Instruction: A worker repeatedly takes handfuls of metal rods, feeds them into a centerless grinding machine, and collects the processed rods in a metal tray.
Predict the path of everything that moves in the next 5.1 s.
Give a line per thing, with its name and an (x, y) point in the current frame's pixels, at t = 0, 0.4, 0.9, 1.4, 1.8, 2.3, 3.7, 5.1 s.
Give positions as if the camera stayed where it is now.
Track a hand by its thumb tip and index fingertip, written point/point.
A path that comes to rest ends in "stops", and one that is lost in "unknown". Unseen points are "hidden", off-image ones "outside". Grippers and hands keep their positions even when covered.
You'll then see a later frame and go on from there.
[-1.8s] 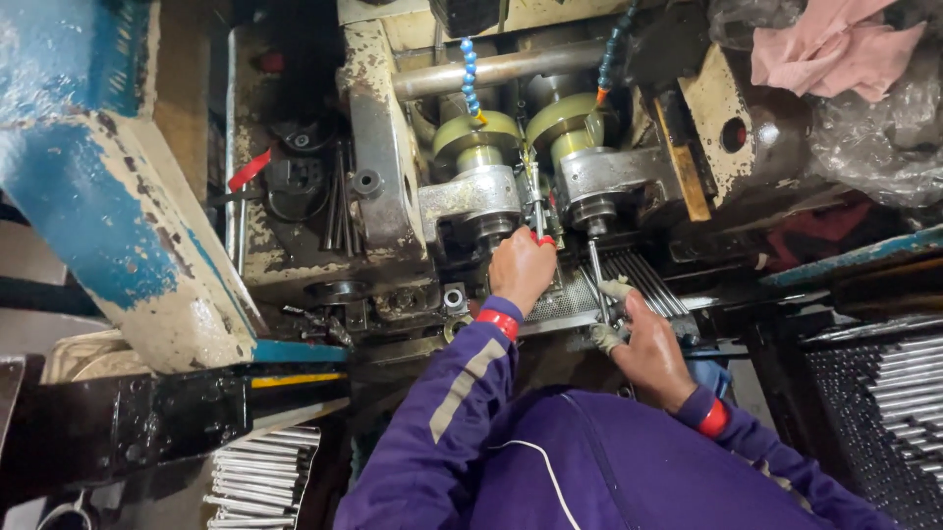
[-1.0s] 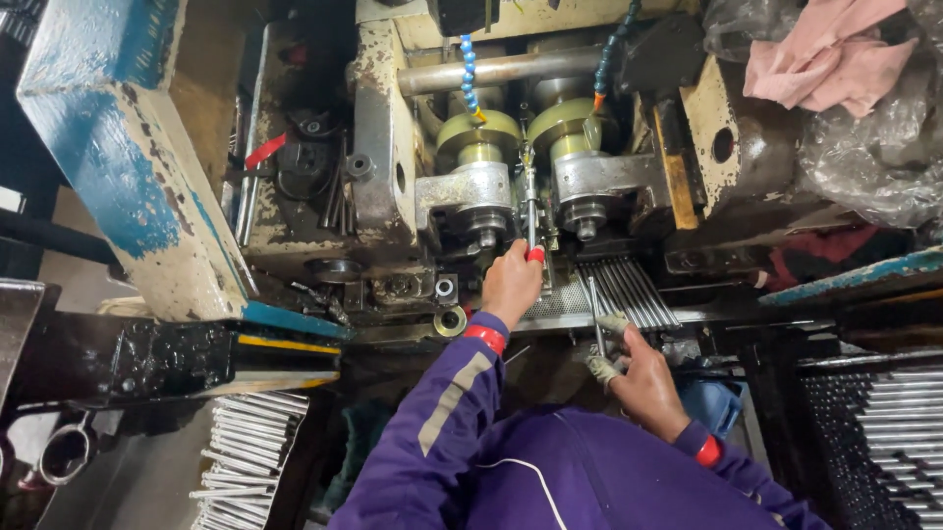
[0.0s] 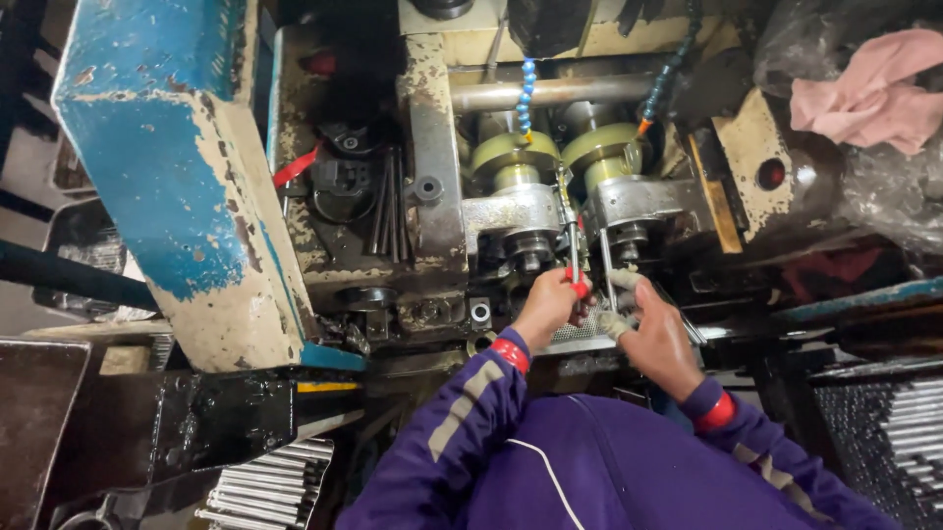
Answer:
steel rod: (575, 259) (550, 299) (547, 304) (607, 321) (607, 314) (604, 315) hidden hidden
steel rod: (609, 271) (578, 260) (557, 198) (562, 212) (562, 212) (562, 212) (562, 212) (564, 231)
small silver ring gauge: (480, 312) (480, 312) (480, 312) (541, 305) (588, 300) (590, 302) (468, 300) (468, 300)
left hand: (589, 284)/(592, 289) (567, 322)/(566, 322) (563, 321)/(565, 325) (495, 320)/(489, 304) (585, 296)/(598, 281) (588, 297)/(603, 290) (562, 325)/(564, 312) (587, 250)/(587, 257)
right hand: (600, 317)/(612, 271) (584, 297)/(589, 261) (570, 234)/(572, 217) (612, 335)/(613, 315) (619, 330)/(621, 324) (616, 332)/(608, 322) outside (597, 305)/(608, 270)

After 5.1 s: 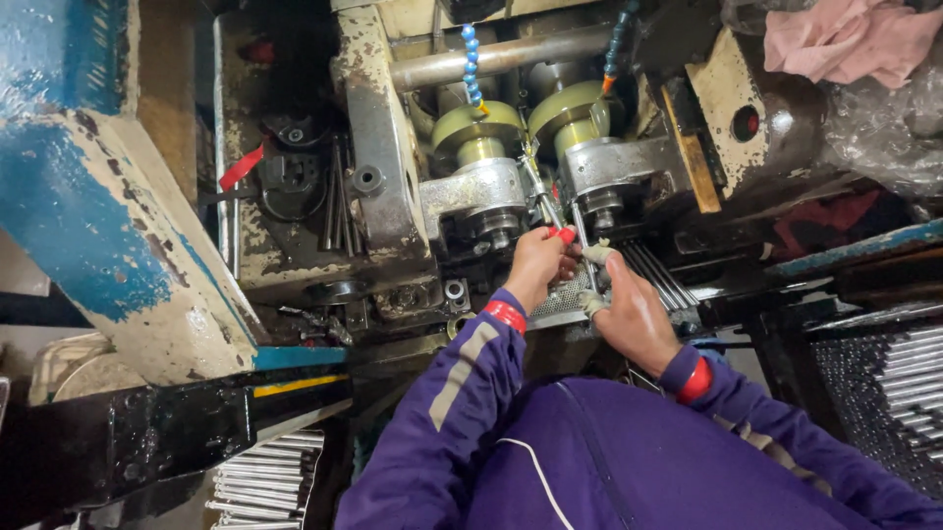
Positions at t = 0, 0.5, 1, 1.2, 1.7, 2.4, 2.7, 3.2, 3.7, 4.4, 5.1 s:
steel rod: (550, 211) (535, 254) (519, 276) (519, 278) (529, 275) (521, 281) (523, 277) (594, 283) (580, 293) hidden hidden
steel rod: (585, 247) (563, 244) (547, 231) (532, 168) (539, 176) (537, 173) (531, 169) (541, 172) stops
small silver ring gauge: (454, 290) (454, 290) (454, 290) (454, 290) (454, 290) (454, 290) (454, 290) (497, 286) (556, 282) hidden hidden
left hand: (573, 231)/(574, 238) (552, 290)/(556, 296) (529, 308)/(529, 317) (530, 304)/(529, 315) (537, 310)/(533, 319) (532, 316)/(525, 329) (536, 310)/(533, 323) (470, 298)/(467, 274) (552, 275)/(570, 259) (470, 285)/(473, 266) (512, 293)/(513, 275)
right hand: (583, 293)/(592, 254) (569, 294)/(570, 253) (550, 263)/(558, 233) (532, 220)/(542, 199) (551, 232)/(549, 211) (549, 235)/(552, 216) (543, 224)/(541, 207) (583, 303)/(589, 283) (577, 307)/(581, 296) (644, 288)/(657, 272) outside

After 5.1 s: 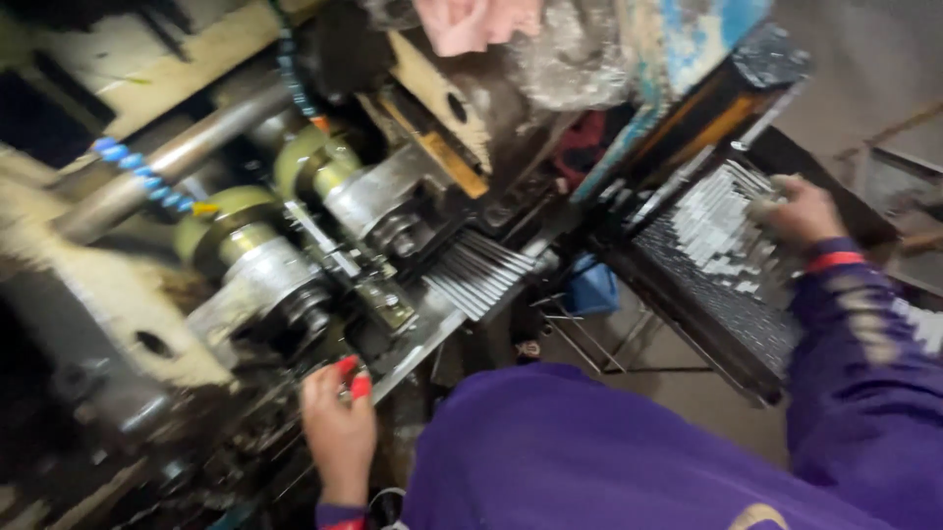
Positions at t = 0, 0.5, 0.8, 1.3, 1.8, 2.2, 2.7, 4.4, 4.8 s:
steel rod: (323, 240) (323, 240) (319, 247) (344, 308) (355, 302) (436, 321) (414, 327) hidden hidden
steel rod: hidden hidden (485, 312) (345, 294) (278, 262) (278, 262) (278, 262) (278, 262) (299, 235)
small silver ring gauge: hidden (302, 391) (302, 391) (302, 391) (302, 391) (329, 370) (374, 335) (281, 382) (281, 382)
left hand: (360, 381)/(353, 363) (383, 381)/(376, 366) (362, 284)/(345, 282) (362, 337)/(369, 335) (379, 360)/(382, 339) (342, 371)/(331, 356) (374, 326)/(385, 311) (373, 358)/(369, 346) (356, 253)/(334, 253)
right hand: (751, 206)/(767, 177) (703, 274)/(697, 257) (481, 330)/(479, 297) (399, 322)/(370, 281) (334, 278)/(321, 254) (436, 340)/(432, 322) (420, 342)/(418, 330) (723, 234)/(731, 237) (455, 336)/(442, 291)

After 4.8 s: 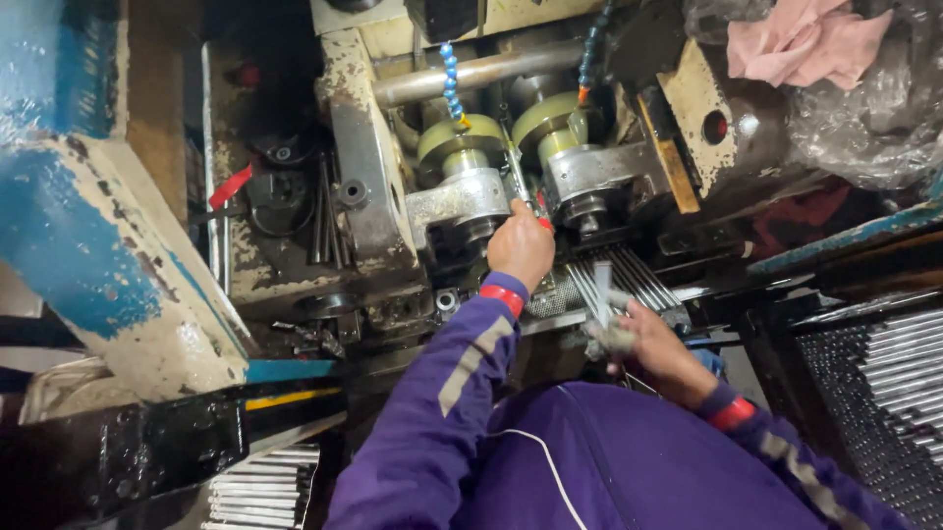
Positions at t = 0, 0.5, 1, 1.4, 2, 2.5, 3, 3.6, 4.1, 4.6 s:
steel rod: (520, 184) (514, 178) (514, 259) (511, 276) (512, 279) (515, 276) (513, 282) (526, 280) (590, 300) (579, 295)
steel rod: (603, 299) (560, 237) (543, 246) (537, 246) (525, 178) (532, 175) (532, 173) (529, 184) stops
small silver ring gauge: (446, 300) (446, 300) (446, 300) (446, 300) (446, 300) (446, 300) (446, 300) (446, 300) (499, 293) (556, 285)
left hand: (544, 223)/(523, 215) (535, 224)/(523, 219) (523, 290)/(532, 288) (522, 305)/(526, 311) (524, 308)/(528, 316) (525, 309)/(529, 318) (521, 313)/(526, 321) (540, 314)/(544, 316) (480, 299)/(473, 276) (556, 282)/(564, 278)
right hand: (595, 339)/(598, 294) (564, 295)/(565, 247) (546, 284)/(548, 244) (543, 288)/(539, 250) (529, 219)/(537, 192) (554, 235)/(547, 215) (559, 236)/(547, 213) (539, 231)/(545, 204) (590, 316)/(591, 293) (585, 312)/(582, 299)

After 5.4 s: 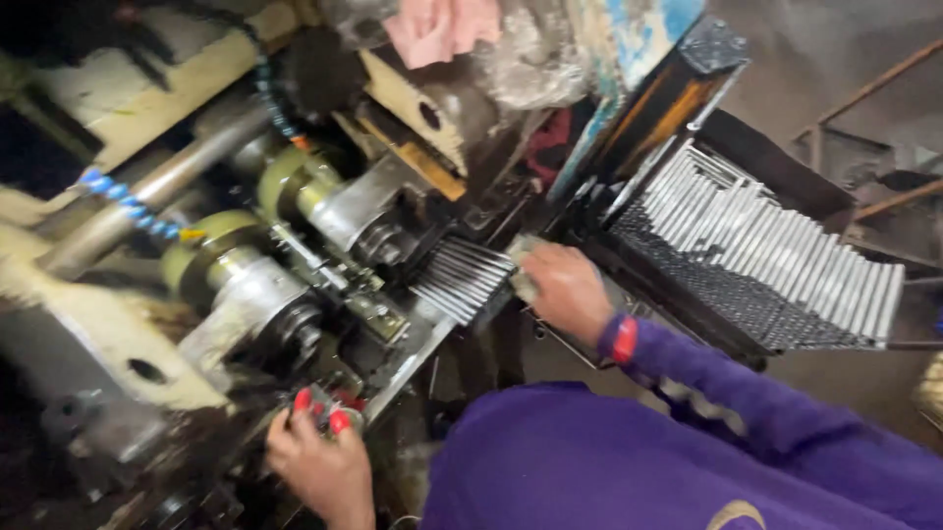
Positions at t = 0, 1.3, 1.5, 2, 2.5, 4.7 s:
steel rod: (312, 261) (312, 261) (312, 261) (329, 340) (334, 344) hidden
steel rod: hidden hidden (572, 273) (362, 314) (295, 271) (295, 271)
left hand: (338, 414)/(306, 396) (368, 413)/(358, 404) (317, 352)/(309, 340) (352, 365)/(361, 370) (368, 387)/(366, 374) (368, 396)/(363, 382)
right hand: (520, 280)/(516, 261) (672, 248)/(676, 246) (558, 317)/(554, 283) (391, 374)/(354, 336) (325, 327)/(321, 320) (671, 213)/(684, 210)

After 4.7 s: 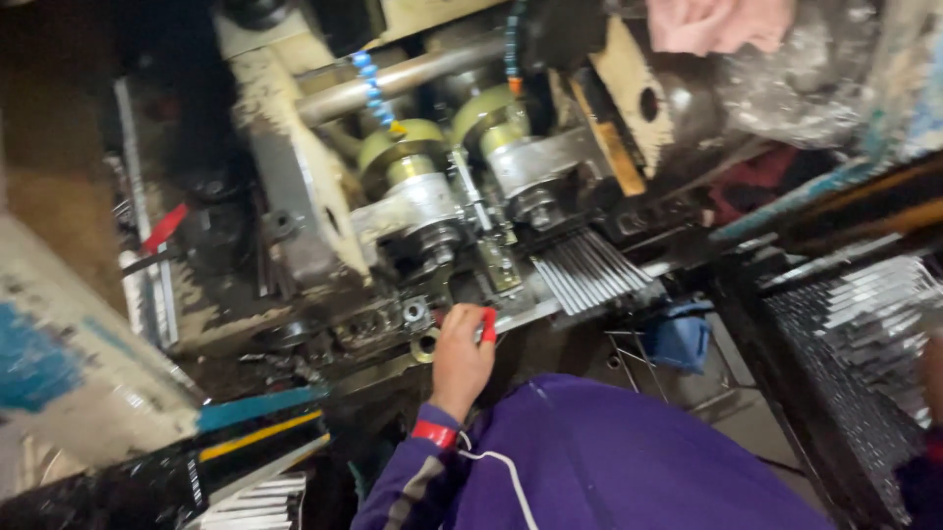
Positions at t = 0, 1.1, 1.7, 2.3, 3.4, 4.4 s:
steel rod: (471, 191) (481, 265) (524, 304) (581, 254) hidden hidden
steel rod: hidden (467, 175) (469, 186) (469, 186) (469, 186) (444, 232)
small silver ring gauge: (415, 311) (415, 311) (481, 299) hidden (409, 289) (409, 289)
left hand: (489, 328)/(490, 315) (484, 296)/(486, 305) (479, 294)/(483, 291) (439, 295)/(433, 276) (482, 317)/(480, 300) (455, 274)/(461, 274)
right hand: (888, 320)/(907, 325) (475, 212)/(475, 198) (529, 320)/(530, 302) (596, 277)/(593, 259) (852, 319)/(871, 315) (490, 255)/(482, 219)

